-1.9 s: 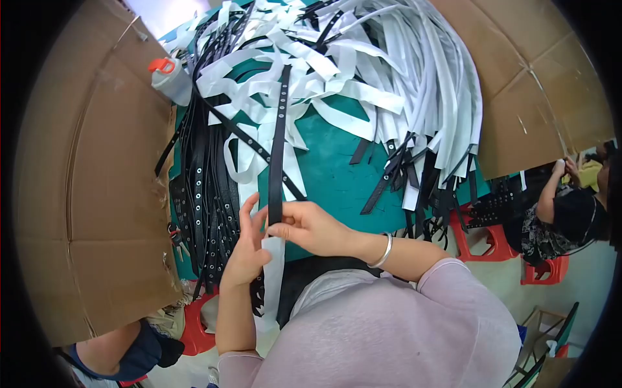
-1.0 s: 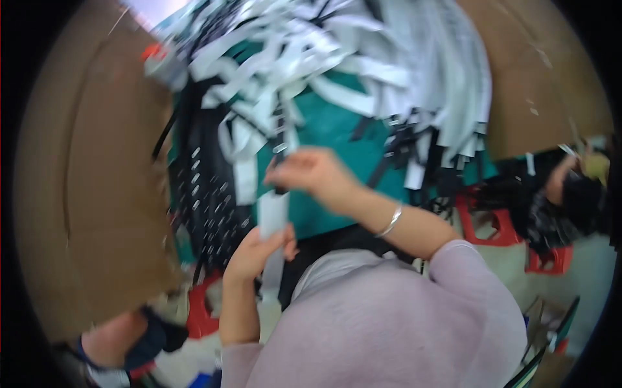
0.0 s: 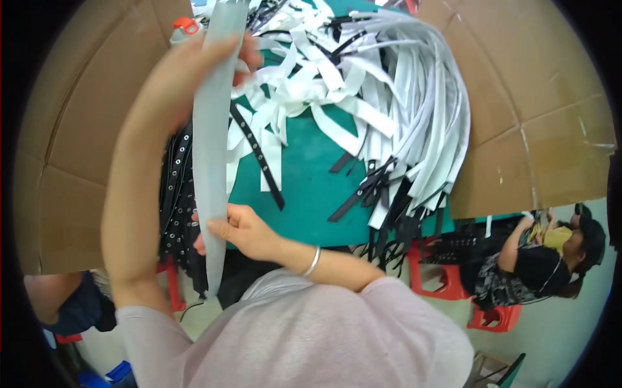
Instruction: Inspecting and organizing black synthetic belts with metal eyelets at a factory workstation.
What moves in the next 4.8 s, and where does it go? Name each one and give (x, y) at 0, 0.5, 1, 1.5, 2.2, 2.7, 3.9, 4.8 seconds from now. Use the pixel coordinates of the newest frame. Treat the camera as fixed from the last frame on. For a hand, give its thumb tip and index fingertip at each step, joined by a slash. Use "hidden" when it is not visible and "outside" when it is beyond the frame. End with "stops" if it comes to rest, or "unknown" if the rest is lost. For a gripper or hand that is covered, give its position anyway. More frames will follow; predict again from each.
black belt with metal eyelets: (211, 145) (474, 66) hidden hidden hidden hidden hidden hidden
white fabric belt sleeve: (211, 145) (474, 66) hidden hidden hidden hidden hidden hidden
black belt with metal eyelets: (236, 114) (236, 114) (236, 114) (236, 114) (228, 134) (239, 126) (213, 141) (219, 142)
white fabric belt sleeve: hidden hidden (283, 63) (190, 187) (234, 263) (239, 248) (218, 270) (213, 279)
left hand: (242, 33)/(250, 47) (260, 114)/(261, 110) (249, 153)/(235, 121) (80, 346)/(74, 328) (239, 234)/(231, 222) (251, 237)/(242, 226) (218, 243)/(233, 253) (228, 253)/(235, 263)
right hand: (208, 228)/(194, 215) outside (296, 92)/(297, 86) (258, 171)/(265, 154) (267, 187)/(263, 187) (252, 198)/(254, 192) (215, 205)/(213, 203) (223, 176)/(218, 184)

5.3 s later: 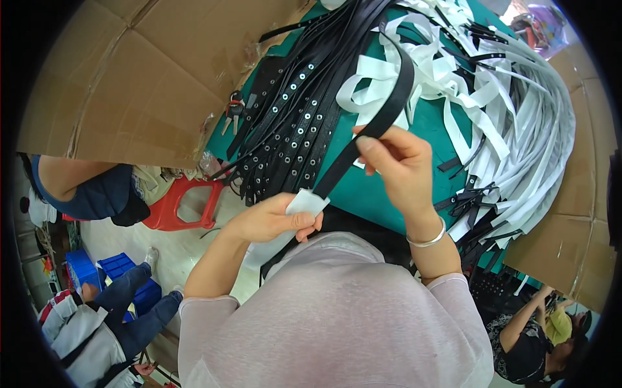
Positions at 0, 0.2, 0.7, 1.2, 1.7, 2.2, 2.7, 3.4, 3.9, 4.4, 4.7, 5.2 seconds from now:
black belt with metal eyelets: (384, 118) (356, 137) (351, 163) (360, 171) (412, 175) (417, 178) (400, 180) (429, 160) (459, 156) (546, 119) (541, 159) (541, 159)
white fabric belt sleeve: (272, 242) (275, 242) (286, 233) (309, 218) (306, 216) (314, 205) (338, 211) (359, 199) (418, 172) (545, 119) (541, 159) (541, 159)
white fabric belt sleeve: hidden hidden hidden hidden hidden hidden (351, 102) (351, 102) (351, 102) (351, 102) (374, 114) (352, 140)
left hand: (314, 217)/(314, 229) (327, 214)/(323, 226) (334, 209)/(342, 196) (332, 161)/(313, 129) (346, 197)/(348, 209) (343, 209)/(352, 216) (341, 211)/(349, 223) (373, 189)/(377, 209) (405, 190)/(400, 191) (475, 200)/(472, 188) (358, 122)/(360, 110) (327, 191)/(299, 155)
right hand: (359, 145)/(350, 132) (364, 138)/(350, 122) (363, 132)/(352, 127) (369, 153)/(362, 140) (431, 169)/(428, 168) (457, 152)/(430, 138) (424, 145)/(403, 132) (418, 169)/(398, 149) (445, 166)/(447, 174) unknown

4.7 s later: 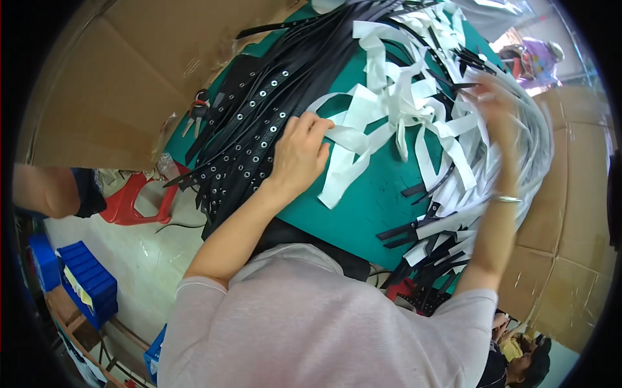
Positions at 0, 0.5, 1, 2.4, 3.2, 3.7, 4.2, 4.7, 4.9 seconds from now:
black belt with metal eyelets: hidden hidden (298, 93) (330, 88) (322, 88) (322, 95) (306, 107) (305, 129) (299, 136)
white fabric belt sleeve: (340, 134) (313, 162) (157, 292) (268, 228) (259, 241) (255, 223) (238, 253) (234, 267) (233, 267)
left hand: (323, 141)/(326, 129) (281, 215)/(257, 171) unknown
right hand: (475, 105)/(473, 93) (302, 214)/(303, 210) (236, 180)/(254, 188) (316, 187)/(308, 178) (296, 161)/(285, 164) (285, 191)/(274, 193) (285, 160)/(279, 166) (285, 176)/(273, 175) (272, 197)/(263, 194)

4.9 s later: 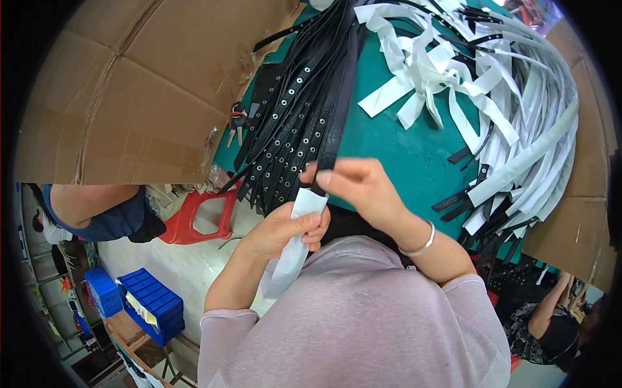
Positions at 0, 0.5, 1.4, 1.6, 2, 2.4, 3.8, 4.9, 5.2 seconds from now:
black belt with metal eyelets: (337, 121) (333, 137) (333, 164) (339, 165) (352, 162) (376, 163) (473, 83) stops
white fabric belt sleeve: (292, 254) (295, 248) (297, 237) (300, 241) (305, 233) (315, 230) (473, 83) stops
black belt with metal eyelets: hidden hidden hidden hidden hidden hidden (348, 78) (346, 89) (387, 67)
white fabric belt sleeve: hidden hidden hidden hidden hidden hidden hidden (207, 297) (316, 235)
left hand: (315, 215)/(319, 226) (317, 214)/(321, 223) (321, 216)/(323, 226) (324, 223)/(327, 231) (332, 212)/(335, 221) (349, 204)/(349, 214) (380, 176)/(382, 160) (119, 319)/(127, 318) (338, 208)/(341, 198)
right hand: (321, 176)/(312, 177) (345, 113)/(325, 121) (325, 179)/(315, 175) (354, 124)/(341, 124) (363, 159)/(356, 151) (390, 133)/(373, 135) (415, 81)/(404, 76) (321, 193)/(342, 186) (404, 143)/(396, 144)

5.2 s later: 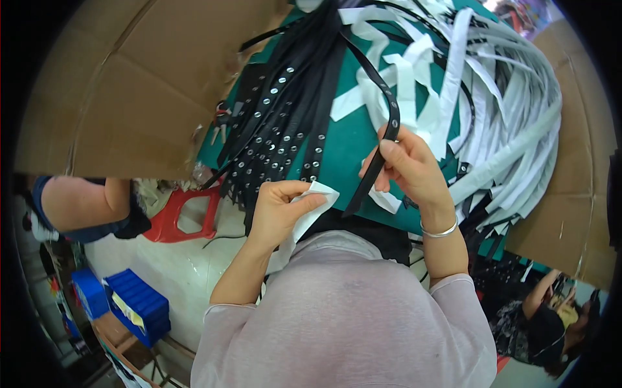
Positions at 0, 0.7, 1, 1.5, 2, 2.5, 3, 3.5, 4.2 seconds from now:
black belt with metal eyelets: (369, 68) (389, 74) (385, 76) (383, 76) (381, 71) (359, 79) (337, 87) (372, 78) (392, 81)
white fabric belt sleeve: (296, 228) (310, 202) (313, 207) (313, 206) (318, 206) (310, 201) (300, 213) (290, 218) (304, 213)
left hand: (318, 202)/(321, 193) (322, 187)/(324, 189) (325, 190)/(325, 186) (328, 196)/(321, 183) (330, 196)/(325, 183) (320, 211)/(327, 203) (309, 199)/(314, 220) (305, 202)/(305, 220) (348, 188)/(343, 204)
right hand: (382, 139)/(374, 142) (390, 130)/(382, 125) (380, 133)/(377, 129) (373, 135)/(371, 125) (364, 139)/(366, 125) (336, 170)/(333, 158) (336, 106)/(328, 118) (352, 108)/(351, 107) (394, 119)/(379, 110)

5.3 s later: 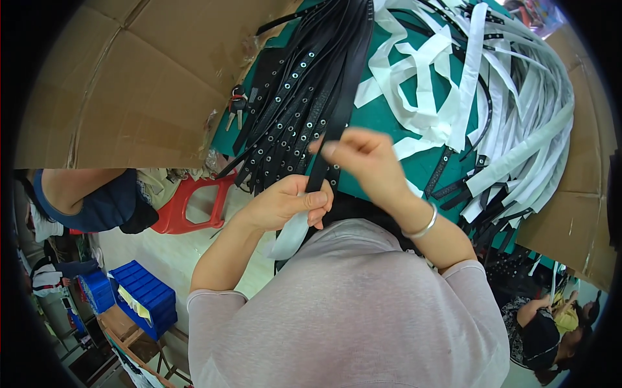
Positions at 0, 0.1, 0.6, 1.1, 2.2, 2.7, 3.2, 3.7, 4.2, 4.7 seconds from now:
black belt with metal eyelets: (340, 112) (337, 117) (376, 124) (377, 137) (350, 141) (367, 146) (402, 125) (453, 89) (490, 63) (490, 63)
white fabric belt sleeve: (290, 236) (287, 239) (296, 214) (304, 217) (301, 207) (312, 201) (342, 180) (430, 111) (490, 63) (490, 63)
white fabric belt sleeve: hidden hidden hidden hidden hidden hidden (382, 89) (382, 89) (354, 111) (227, 225)
left hand: (325, 193)/(323, 206) (321, 190)/(323, 204) (311, 221)/(317, 222) (310, 199)/(334, 218) (308, 176)/(329, 199) (329, 167)/(346, 190) (357, 169)/(363, 178) (392, 127)/(391, 115) (349, 107)/(352, 99) (185, 182)/(191, 162)
right hand: (328, 152)/(324, 156) (320, 170)/(317, 171) (365, 137)/(355, 129) (374, 140)/(368, 127) (341, 154)/(332, 144) (360, 149)/(346, 139) (393, 146)/(391, 149) unknown

